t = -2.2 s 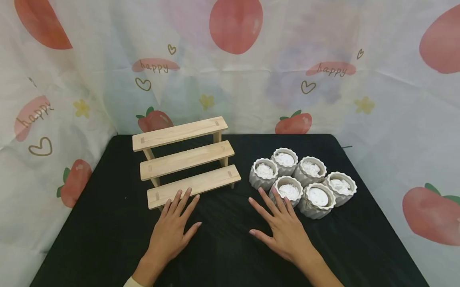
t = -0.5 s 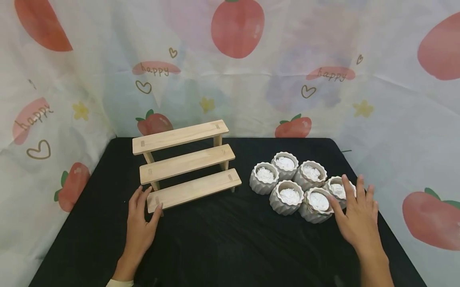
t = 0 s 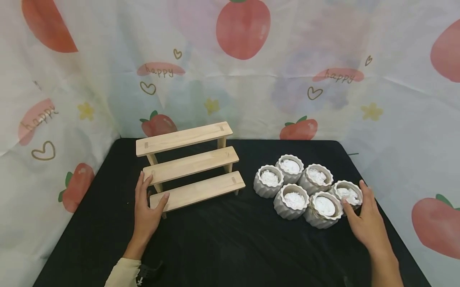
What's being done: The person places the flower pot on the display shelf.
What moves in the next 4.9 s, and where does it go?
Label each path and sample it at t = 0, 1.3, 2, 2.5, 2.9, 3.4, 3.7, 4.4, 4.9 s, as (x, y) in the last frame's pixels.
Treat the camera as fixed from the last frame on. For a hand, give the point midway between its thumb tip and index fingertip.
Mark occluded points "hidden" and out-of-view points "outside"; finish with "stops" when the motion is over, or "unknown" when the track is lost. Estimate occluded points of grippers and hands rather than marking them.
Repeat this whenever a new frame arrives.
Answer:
white ribbed flower pot: (346, 196) (347, 197) (365, 194) (350, 175) (320, 160) (277, 152) (260, 151) (237, 133) (224, 126)
right hand: (361, 191) (356, 200) (375, 195) (356, 176) (327, 162) (288, 155) (271, 151) (248, 132) (235, 125)

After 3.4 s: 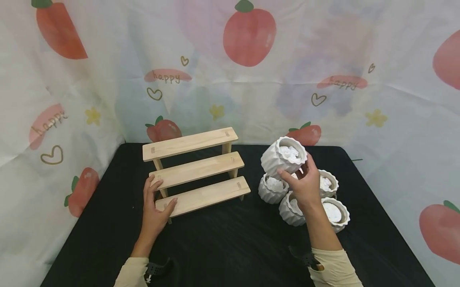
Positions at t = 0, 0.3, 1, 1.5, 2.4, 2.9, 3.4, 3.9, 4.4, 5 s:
white ribbed flower pot: (284, 157) (267, 156) (244, 138) (230, 130) (220, 124) stops
right hand: (295, 159) (277, 156) (255, 137) (241, 130) (231, 123) (232, 123) (236, 130) (254, 144) (284, 163) (331, 196)

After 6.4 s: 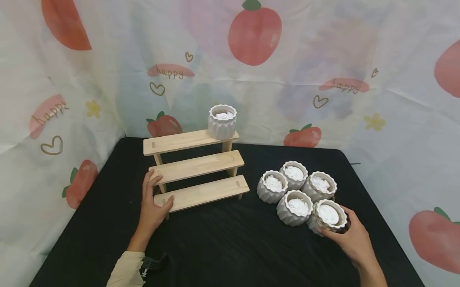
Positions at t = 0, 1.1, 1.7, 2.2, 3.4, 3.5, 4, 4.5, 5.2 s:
white ribbed flower pot with twine: (327, 218) (344, 200) (291, 183) (250, 174) (207, 145) (205, 143) (195, 138) (192, 133) (186, 128)
right hand: (335, 217) (352, 199) (300, 184) (261, 173) (215, 143) (213, 142) (205, 137) (203, 131) (200, 124)

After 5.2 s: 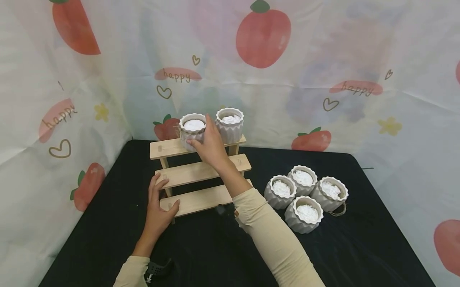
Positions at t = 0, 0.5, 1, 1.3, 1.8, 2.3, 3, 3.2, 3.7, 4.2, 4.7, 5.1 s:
right hand: (207, 127) (205, 126) (205, 126) (205, 126) (206, 126) (211, 137) (224, 155) (232, 162) (251, 176) (276, 185) (290, 193) (296, 199)

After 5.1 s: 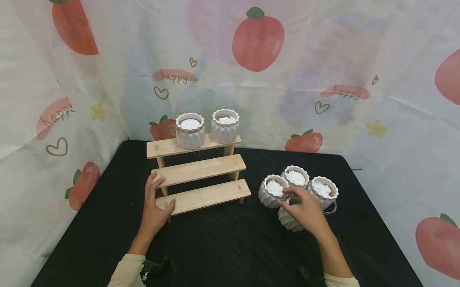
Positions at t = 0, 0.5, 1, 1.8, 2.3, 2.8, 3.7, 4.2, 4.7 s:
white ribbed flower pot: (292, 217) (292, 217) (292, 217) (296, 213) (297, 212) (297, 212) (300, 208) (303, 208) (305, 205)
right hand: (289, 198) (295, 201) (297, 201) (304, 206) (302, 207) (302, 207) (305, 203) (309, 202) (310, 199)

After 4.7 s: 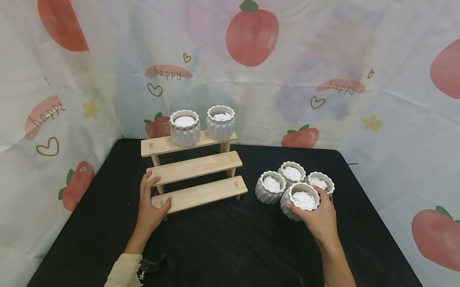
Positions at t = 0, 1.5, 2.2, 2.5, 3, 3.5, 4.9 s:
white ribbed flower pot: (300, 201) (290, 194) (281, 190) (278, 187) (272, 183) (265, 180) (248, 171)
right hand: (306, 195) (296, 187) (286, 183) (284, 181) (278, 176) (270, 172) (253, 163)

